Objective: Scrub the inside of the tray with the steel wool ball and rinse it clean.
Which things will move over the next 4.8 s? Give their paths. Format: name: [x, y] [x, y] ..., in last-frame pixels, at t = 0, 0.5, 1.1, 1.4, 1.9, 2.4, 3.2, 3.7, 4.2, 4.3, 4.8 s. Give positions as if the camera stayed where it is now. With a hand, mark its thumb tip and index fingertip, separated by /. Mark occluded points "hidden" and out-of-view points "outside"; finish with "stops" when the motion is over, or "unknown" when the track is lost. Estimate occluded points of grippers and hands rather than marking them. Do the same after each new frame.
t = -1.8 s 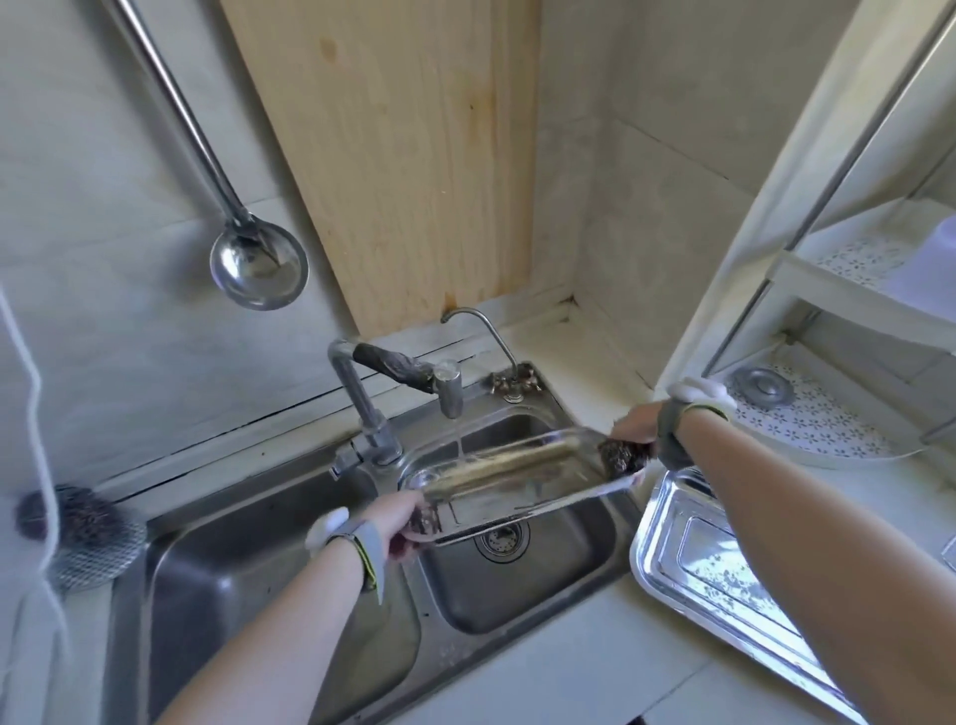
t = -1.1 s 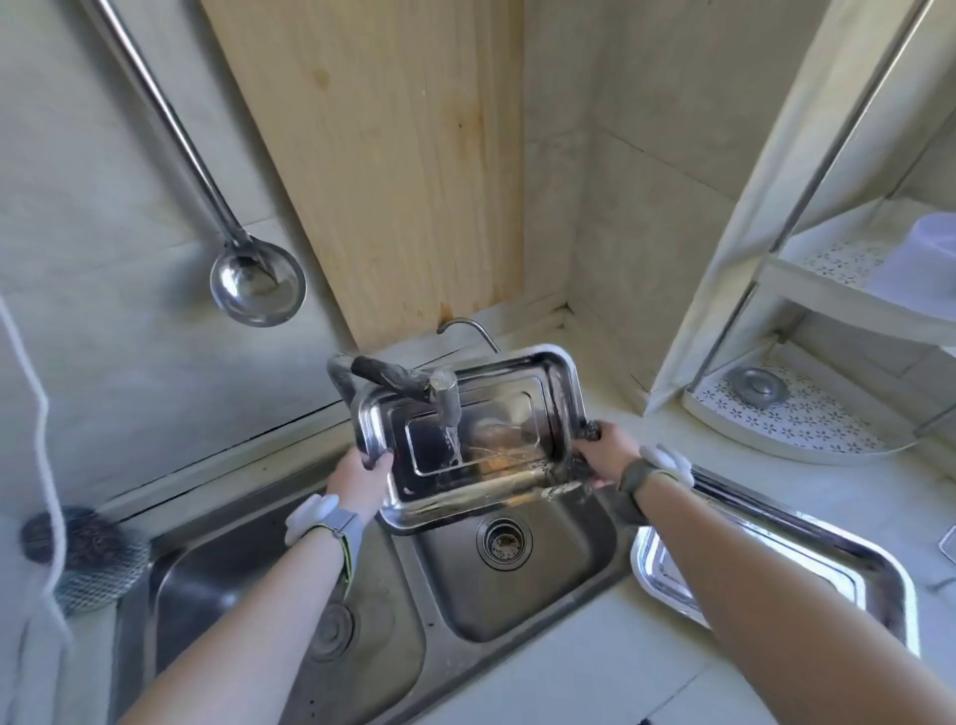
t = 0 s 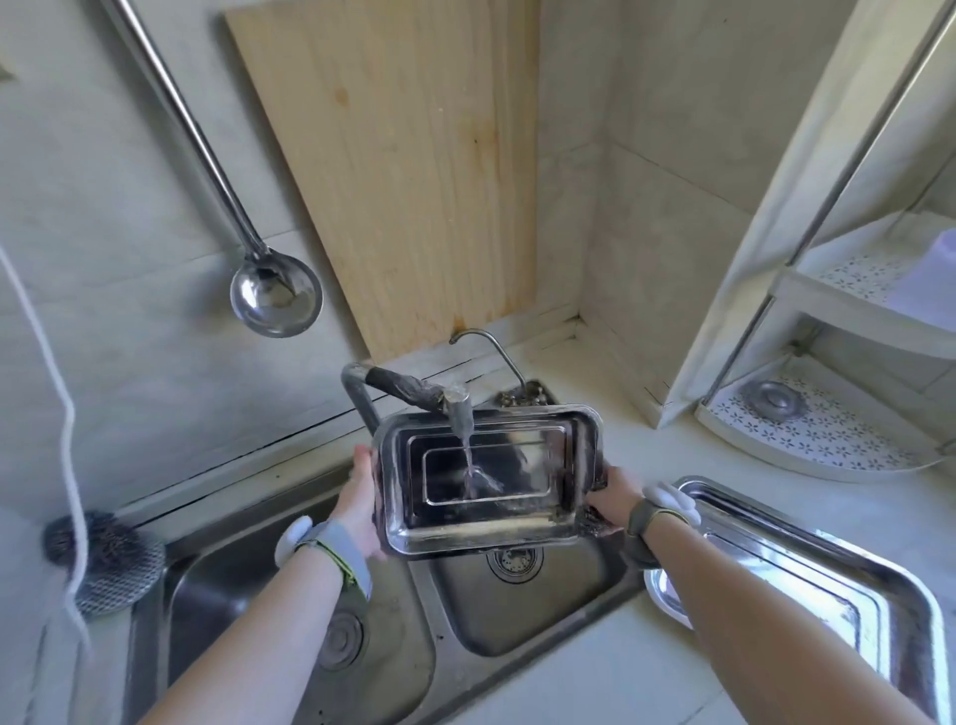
stainless steel tray: [487, 478] [497, 482] [489, 520] [490, 516] [486, 533] [488, 530] [477, 536] [466, 513] [524, 519] [511, 531] [511, 535]
steel wool ball: [596, 516] [609, 474] [579, 430] [484, 441] hidden hidden hidden hidden hidden hidden hidden
left hand: [364, 439]/[400, 482] [405, 505]/[423, 511] [400, 469]/[415, 467] [406, 454]/[426, 492] [424, 459]/[427, 505] [402, 460]/[403, 509] [412, 460]/[415, 513] [347, 459]/[366, 510] [449, 455]/[452, 449] [469, 442]/[479, 454] [460, 436]/[479, 454]
right hand: [587, 503]/[590, 492] [606, 469]/[607, 463] [556, 420]/[569, 430] [494, 439]/[488, 433] [502, 442]/[493, 446] [475, 440]/[462, 441] [494, 453]/[488, 456] [577, 466]/[564, 485] [520, 402]/[534, 439] [501, 409]/[518, 444] [483, 438]/[478, 411]

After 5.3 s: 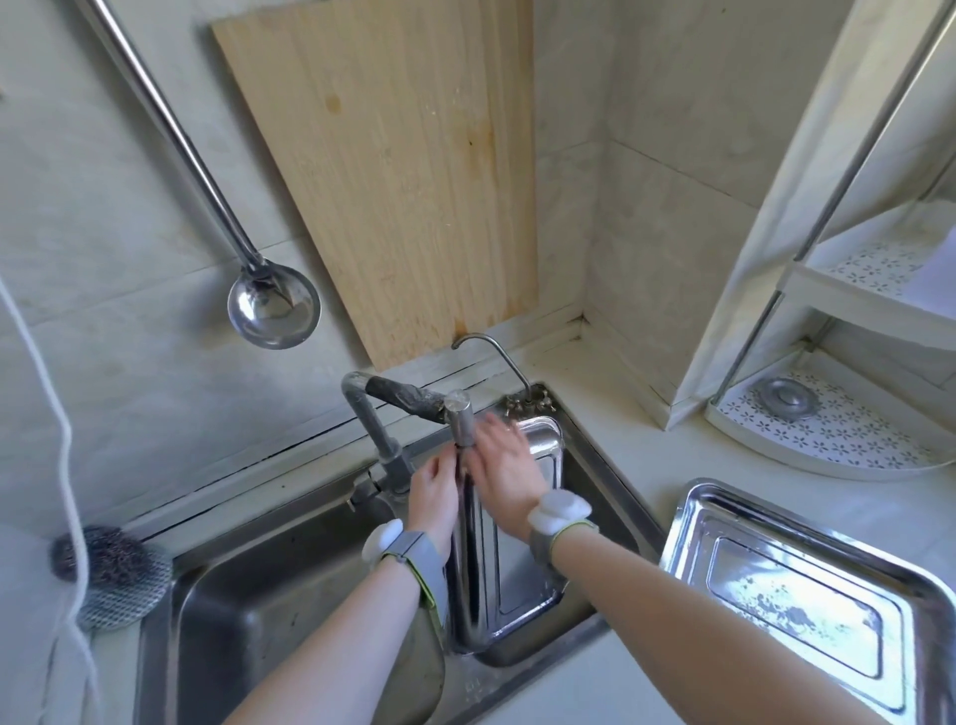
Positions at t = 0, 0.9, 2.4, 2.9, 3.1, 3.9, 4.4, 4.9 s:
stainless steel tray: [505, 541] [498, 526] [499, 526] [497, 531] [490, 512] [524, 518] [517, 529] [521, 541]
left hand: [453, 440]/[474, 459] [428, 448]/[443, 475] [430, 438]/[442, 484] [409, 445]/[423, 499] [381, 444]/[397, 500] [484, 435]/[493, 452] [461, 435]/[479, 452] [456, 439]/[479, 448]
right hand: [472, 446]/[464, 427] [535, 414]/[522, 420] [501, 436]/[490, 443] [505, 440]/[495, 430] [594, 460]/[584, 468] [505, 419]/[510, 436] [539, 414]/[541, 395] [466, 457]/[454, 439]

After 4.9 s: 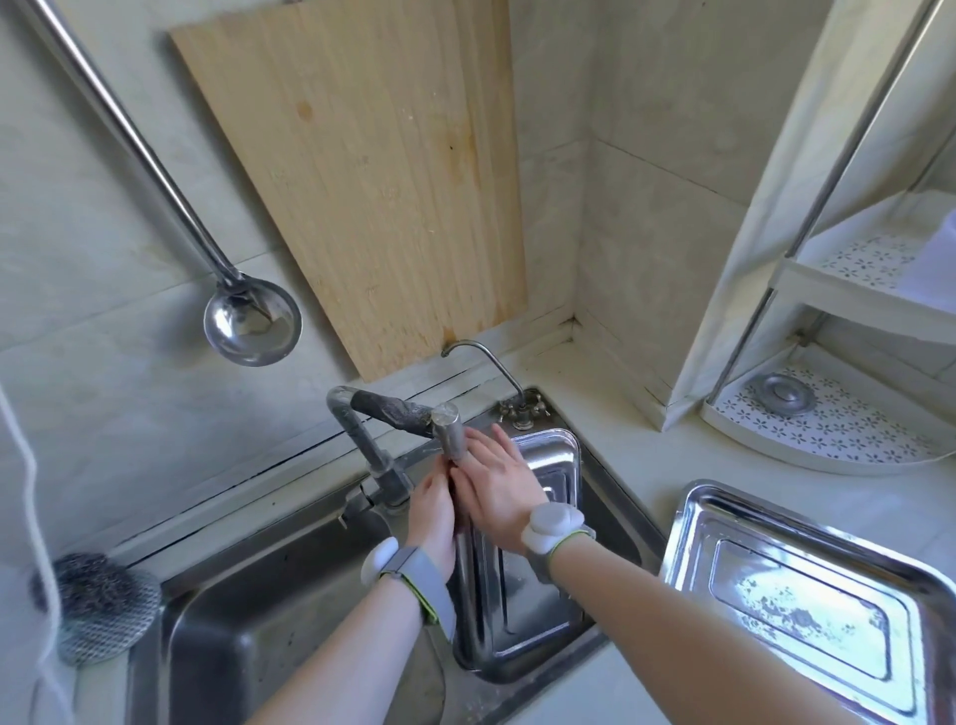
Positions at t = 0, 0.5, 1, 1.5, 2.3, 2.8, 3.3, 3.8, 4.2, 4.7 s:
stainless steel tray: [517, 556] [509, 510] [497, 530] [502, 539] [537, 518] [527, 530] [482, 503] [474, 503] [483, 519] [490, 523]
left hand: [447, 453]/[470, 461] [434, 463]/[433, 500] [419, 442]/[435, 487] [408, 447]/[427, 486] [442, 471]/[440, 457] [441, 452]/[452, 482] [366, 463]/[386, 503] [374, 456]/[398, 501] [395, 482]/[397, 537] [398, 483]/[406, 538]
right hand: [457, 471]/[445, 453] [533, 402]/[524, 439] [520, 440]/[509, 453] [491, 440]/[479, 435] [538, 412]/[552, 450] [551, 417]/[538, 424] [583, 453]/[577, 473] [581, 463]/[576, 488] [516, 479]/[518, 456] [566, 485]/[576, 484]

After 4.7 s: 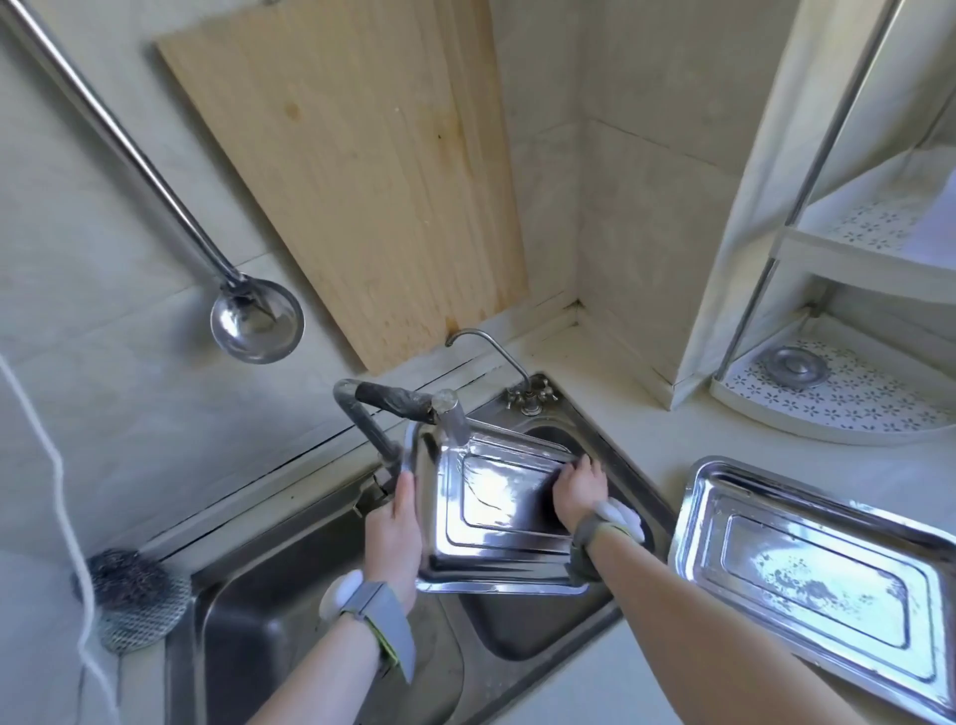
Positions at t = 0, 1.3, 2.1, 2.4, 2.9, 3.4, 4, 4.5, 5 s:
stainless steel tray: [496, 505] [505, 494] [500, 494] [519, 488] [513, 486] [526, 498] [498, 488] [521, 476] [508, 500]
steel wool ball: hidden hidden hidden hidden [623, 455] [608, 419] [618, 510] [629, 473] [672, 426]
left hand: [405, 469]/[415, 522] [411, 466]/[433, 504] [401, 465]/[426, 499] [415, 457]/[441, 490] [402, 471]/[429, 501] [446, 498]/[462, 539] [400, 417]/[406, 455] [429, 500]/[436, 489] [427, 503]/[418, 486]
right hand: [574, 467]/[584, 465] [568, 445]/[580, 431] [569, 472]/[569, 449] [473, 449]/[467, 419] [625, 415]/[613, 440] [581, 373]/[586, 401] [605, 483]/[595, 498] [639, 450]/[610, 443] [650, 398]/[702, 401]

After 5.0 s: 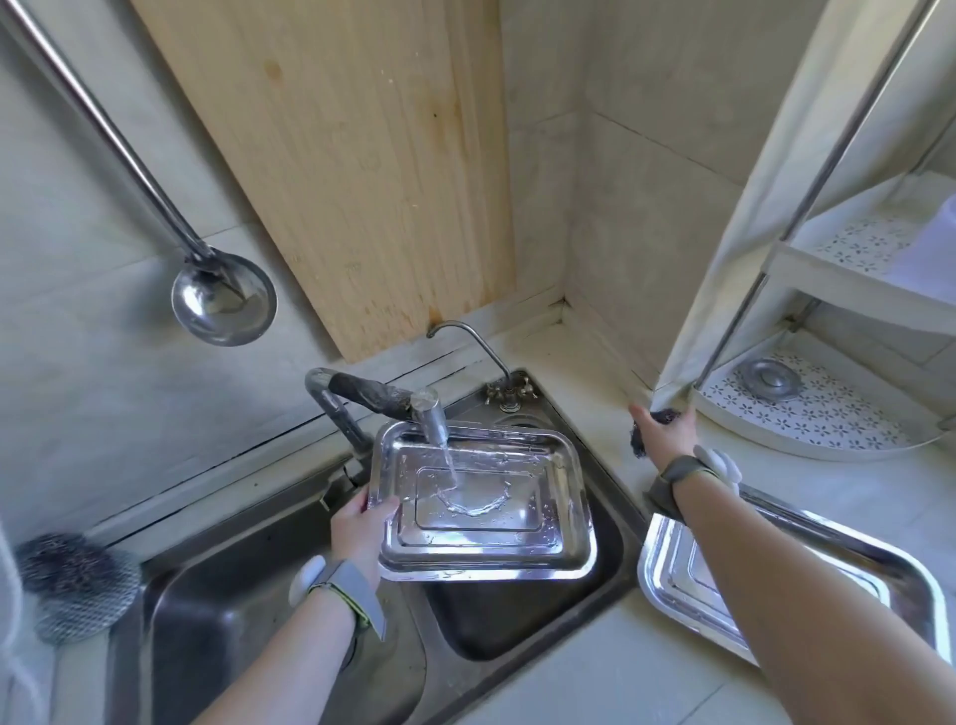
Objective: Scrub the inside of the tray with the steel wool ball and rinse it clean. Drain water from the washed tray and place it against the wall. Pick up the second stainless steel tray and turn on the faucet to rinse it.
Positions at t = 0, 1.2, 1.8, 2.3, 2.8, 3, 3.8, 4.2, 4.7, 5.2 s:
stainless steel tray: [482, 501] [507, 499] [490, 497] [496, 481] [511, 541] [526, 545] [598, 301] [562, 295] [526, 303] [530, 304]
left hand: [399, 500]/[390, 482] [331, 503]/[338, 504] [339, 495]/[344, 488] [427, 534]/[411, 494] [409, 547]/[435, 522] [427, 566]/[458, 525] [527, 299]/[543, 273] [506, 281]/[509, 261] [482, 279]/[480, 256] [612, 357]/[619, 352]
right hand: [631, 405]/[681, 409] [576, 434]/[603, 476] [592, 451]/[588, 435] [579, 422]/[567, 413] [618, 486]/[596, 471] [653, 498]/[630, 490] [746, 302]/[703, 249] [669, 275]/[641, 249] [597, 271]/[592, 224] [743, 368]/[715, 330]

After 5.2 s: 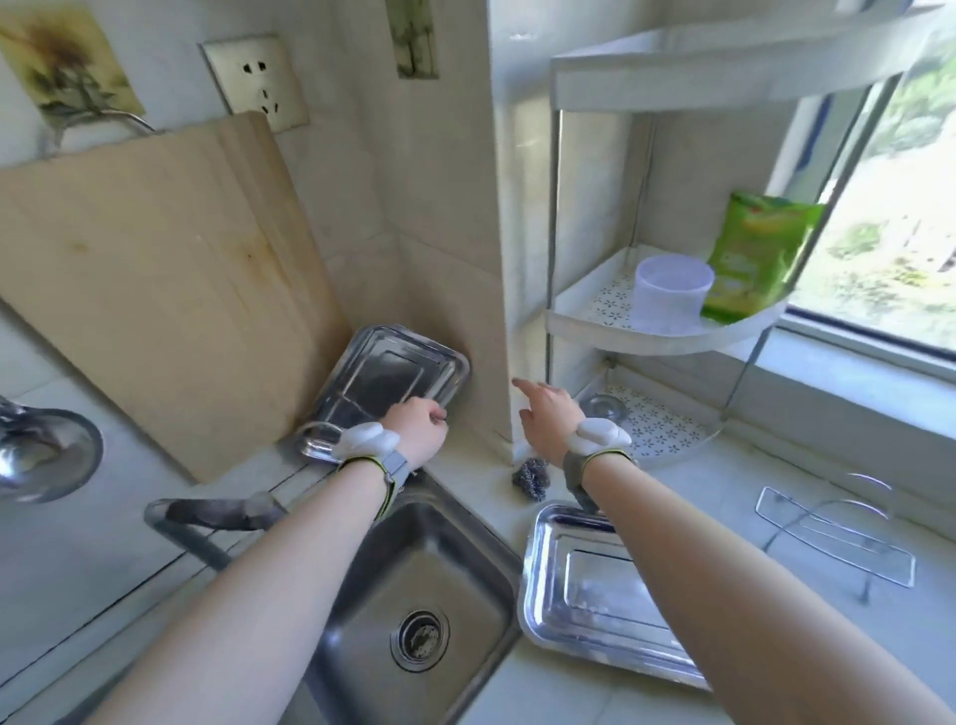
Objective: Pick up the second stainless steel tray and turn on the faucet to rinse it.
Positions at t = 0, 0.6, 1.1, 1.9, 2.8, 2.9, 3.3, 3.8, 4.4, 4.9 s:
stainless steel tray: [620, 598] [599, 568] [508, 570] [428, 589] [460, 555] [471, 549] [469, 502] [477, 492] [475, 496] [479, 539]
steel wool ball: [530, 478] [530, 478] [530, 478] [518, 494] [514, 521] [515, 519] [517, 482] [522, 474] [518, 475] [524, 495]
left hand: [435, 422]/[445, 416] [529, 580]/[512, 556] [426, 541]/[422, 574] [309, 540]/[303, 581] [237, 632]/[216, 653] [225, 629]/[222, 644] [224, 644]/[227, 647] [221, 651]/[223, 651] [211, 652]/[219, 651] [280, 630]/[290, 654]
right hand: [536, 407]/[513, 381] [746, 600]/[747, 590] [628, 509]/[625, 554] [503, 499]/[512, 486] [514, 537]/[512, 549] [515, 534]/[513, 543] [511, 483]/[518, 487] [520, 477]/[523, 484] [517, 479]/[520, 485] [519, 514]/[525, 527]

